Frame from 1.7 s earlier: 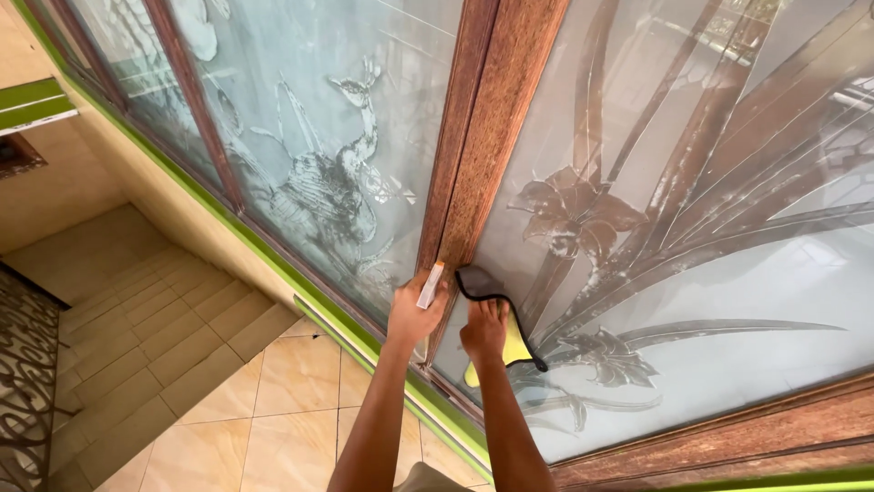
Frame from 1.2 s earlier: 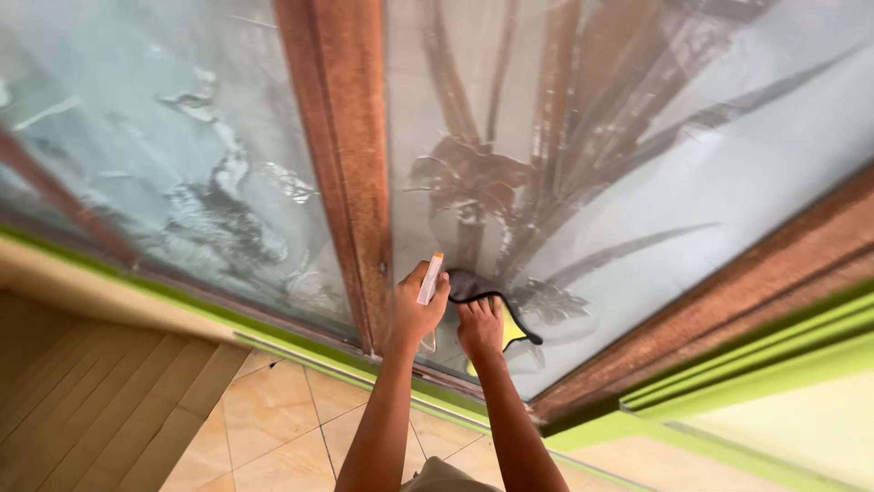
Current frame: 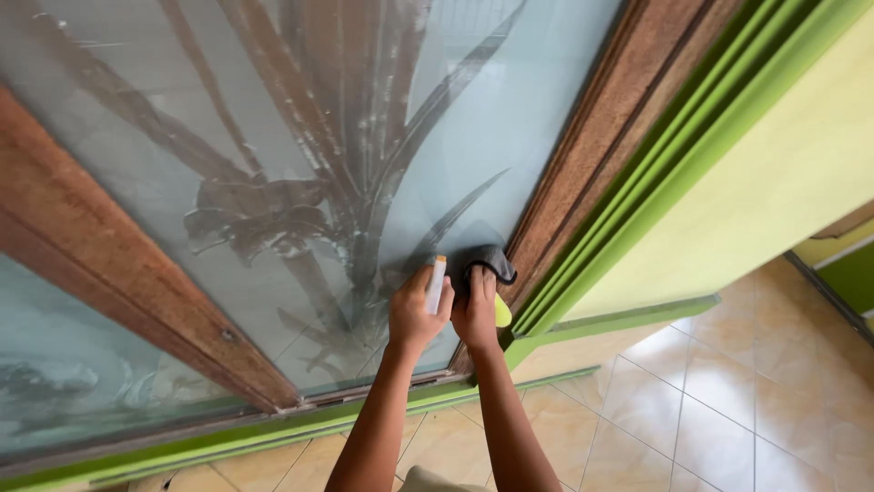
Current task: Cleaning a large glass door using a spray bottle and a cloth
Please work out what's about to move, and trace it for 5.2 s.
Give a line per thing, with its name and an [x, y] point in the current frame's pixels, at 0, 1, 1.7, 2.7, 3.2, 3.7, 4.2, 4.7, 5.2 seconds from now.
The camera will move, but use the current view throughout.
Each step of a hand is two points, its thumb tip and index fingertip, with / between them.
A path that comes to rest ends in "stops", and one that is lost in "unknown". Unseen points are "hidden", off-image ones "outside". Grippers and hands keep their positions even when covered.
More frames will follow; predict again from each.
clear spray bottle with orange nozzle: [434, 292] [196, 397] [212, 405] [222, 488] [165, 455] [211, 423] [300, 376] [356, 333] [419, 298]
yellow and grey cleaning cloth: [488, 282] [308, 304] [339, 334] [207, 359] [245, 338] [292, 336] [383, 305] [430, 291] [405, 320]
left hand: [445, 279]/[443, 284] [203, 371]/[208, 381] [136, 372]/[153, 355] [134, 468]/[173, 452] [95, 416]/[136, 408] [163, 374]/[195, 374] [281, 321]/[297, 331] [375, 296]/[380, 286] [446, 292]/[446, 275]
right hand: [461, 290]/[472, 261] [282, 326]/[248, 305] [310, 352]/[264, 352] [195, 386]/[126, 369] [228, 358]/[180, 340] [273, 344]/[229, 324] [372, 309]/[357, 275] [420, 299]/[424, 261] [416, 310]/[443, 276]

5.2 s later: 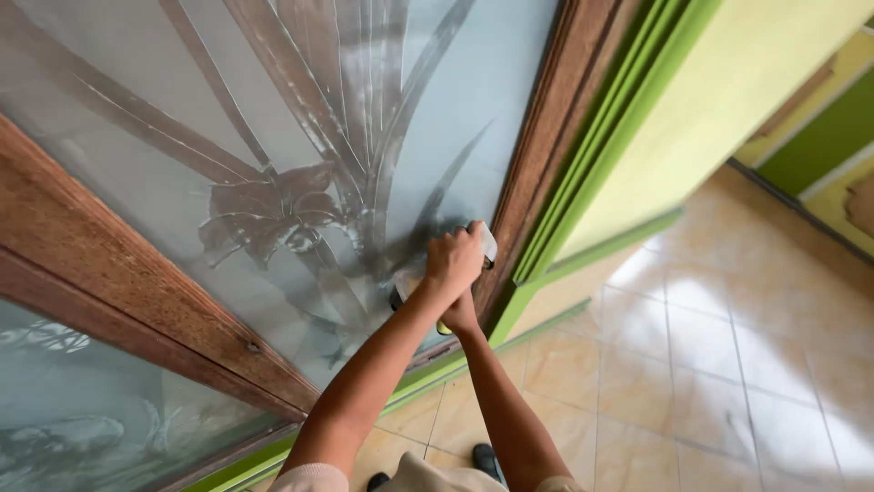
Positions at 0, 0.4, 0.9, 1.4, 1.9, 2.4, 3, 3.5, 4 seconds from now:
clear spray bottle with orange nozzle: [453, 262] [408, 268] [426, 281] [415, 287] [400, 291] [371, 330] [264, 370] [176, 484] [167, 471]
yellow and grey cleaning cloth: [440, 290] [467, 237] [477, 234] [474, 236] [469, 234] [423, 244] [354, 287] [236, 332] [259, 341]
left hand: [478, 249]/[474, 233] [421, 257]/[414, 257] [440, 269]/[437, 270] [429, 270]/[426, 274] [408, 272]/[410, 280] [372, 305]/[375, 312] [269, 345]/[260, 355] [172, 442]/[182, 450] [162, 437]/[173, 444]
right hand: [447, 277]/[467, 237] [443, 247]/[487, 197] [443, 242]/[486, 193] [436, 234]/[469, 190] [447, 243]/[460, 195] [373, 270]/[366, 228] [333, 303]/[300, 264] [222, 350]/[186, 326] [248, 364]/[219, 319]

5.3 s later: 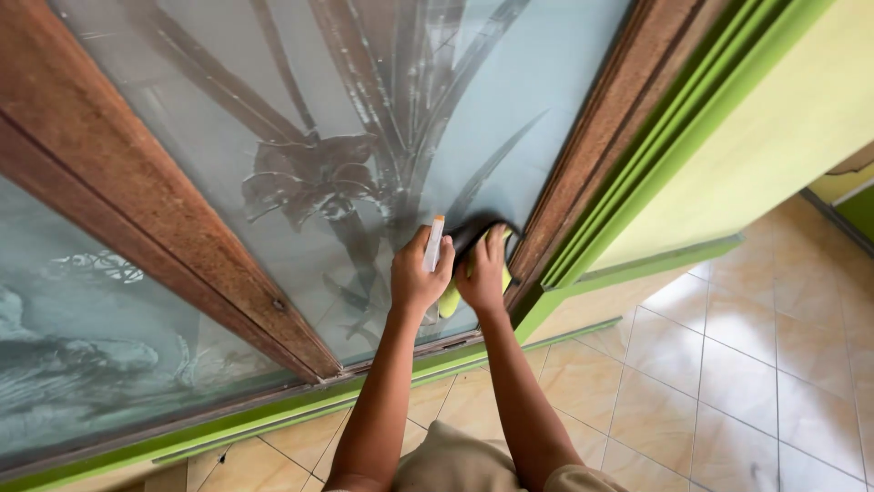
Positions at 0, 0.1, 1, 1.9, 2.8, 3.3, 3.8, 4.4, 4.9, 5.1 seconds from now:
clear spray bottle with orange nozzle: [432, 256] [443, 248] [446, 254] [254, 352] [165, 473] [36, 488] outside outside outside outside
yellow and grey cleaning cloth: [477, 264] [475, 266] [476, 268] [357, 290] [269, 328] [116, 375] [111, 359] [118, 359] [67, 402] [1, 404]
left hand: [445, 239]/[441, 249] [458, 237]/[449, 245] [459, 246]/[453, 254] [259, 326]/[267, 330] [160, 437]/[172, 439] [17, 457]/[31, 461] outside outside outside outside
right hand: [462, 263]/[476, 225] [469, 273]/[479, 245] [444, 274]/[463, 237] [306, 309]/[279, 285] [256, 319]/[193, 323] [123, 351]/[62, 352] [95, 351]/[44, 324] [109, 357]/[38, 341] [64, 388]/outside outside

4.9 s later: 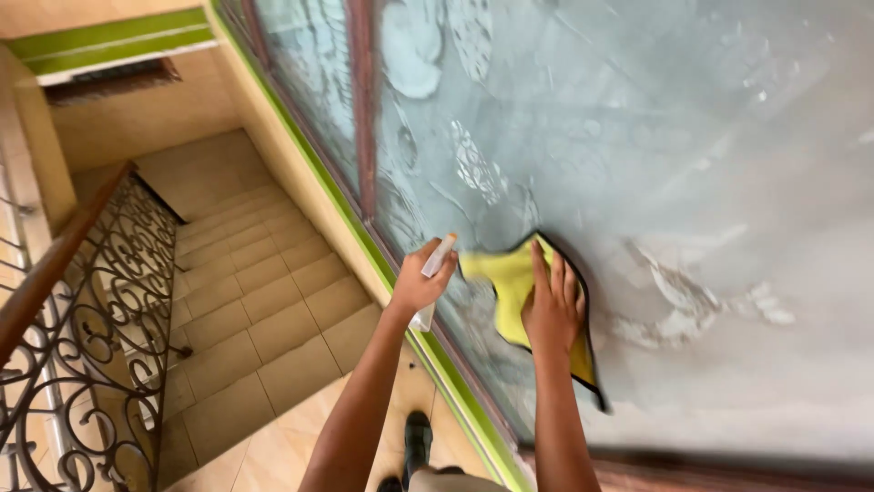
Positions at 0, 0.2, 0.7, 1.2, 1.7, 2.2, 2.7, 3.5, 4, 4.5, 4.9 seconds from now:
clear spray bottle with orange nozzle: [430, 276] [427, 269] [384, 253] [373, 239] [360, 227] [371, 212] [396, 206] [495, 211] [547, 247] [551, 239] [490, 202]
yellow and grey cleaning cloth: [538, 305] [506, 249] [487, 253] [453, 220] [418, 168] [477, 212] [460, 199] [559, 271] [609, 317] [584, 314] [536, 262]
left hand: [454, 256]/[448, 262] [450, 247]/[444, 253] [405, 228]/[400, 233] [396, 216]/[389, 223] [385, 201]/[378, 208] [392, 182]/[389, 195] [415, 180]/[414, 190] [521, 199]/[519, 208] [576, 248]/[570, 252] [578, 241]/[576, 243] [514, 194]/[511, 199]
right hand: [539, 289]/[536, 248] [487, 241]/[481, 196] [480, 250]/[466, 220] [459, 218]/[449, 193] [422, 165]/[411, 135] [469, 213]/[458, 171] [460, 196]/[448, 163] [558, 260]/[555, 231] [613, 305]/[633, 284] [578, 299]/[596, 290] [527, 241]/[537, 222]

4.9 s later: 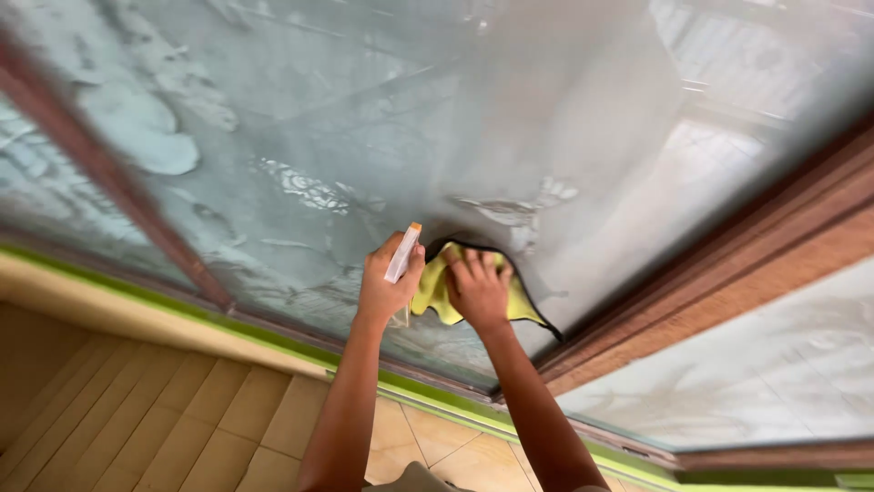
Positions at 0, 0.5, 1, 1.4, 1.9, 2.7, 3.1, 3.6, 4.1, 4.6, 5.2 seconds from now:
clear spray bottle with orange nozzle: [402, 271] [326, 261] [263, 282] [209, 287] [250, 281] [472, 301] [543, 315] [587, 340] [567, 324] [508, 289] [383, 243]
yellow and grey cleaning cloth: [471, 284] [423, 269] [346, 265] [247, 242] [322, 262] [556, 306] [585, 345] [623, 352] [615, 340] [563, 309] [450, 270]
left hand: [418, 250]/[419, 256] [337, 235]/[338, 248] [275, 258]/[270, 261] [214, 252]/[213, 261] [254, 250]/[258, 258] [491, 307]/[481, 290] [583, 322]/[583, 316] [614, 355]/[606, 338] [595, 331]/[581, 321] [546, 281]/[533, 280] [405, 225]/[401, 235]
right hand: [450, 270]/[449, 250] [401, 256]/[403, 228] [330, 267]/[320, 242] [247, 244]/[214, 220] [325, 259]/[289, 237] [557, 302]/[604, 276] [560, 325]/[630, 306] [587, 321]/[657, 332] [581, 320]/[637, 310] [532, 305]/[572, 280] [445, 269]/[451, 241]

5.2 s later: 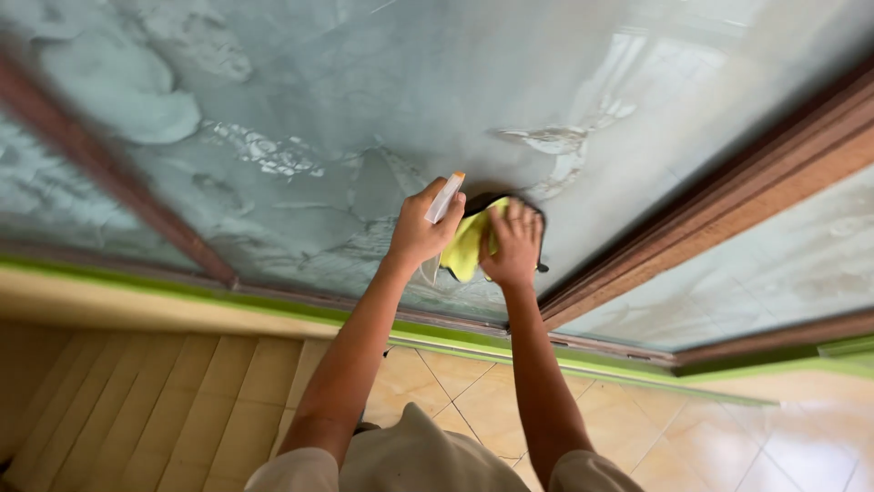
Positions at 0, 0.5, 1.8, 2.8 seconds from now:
clear spray bottle with orange nozzle: [438, 219] [368, 234] [225, 256] [364, 262]
yellow and grey cleaning cloth: [492, 236] [450, 217] [265, 208] [445, 262]
left hand: [460, 196]/[457, 207] [386, 211]/[381, 218] [222, 223]/[221, 231] [386, 253]/[388, 255]
right hand: [485, 235]/[490, 206] [433, 217]/[420, 177] [261, 214]/[215, 183] [456, 251]/[446, 238]

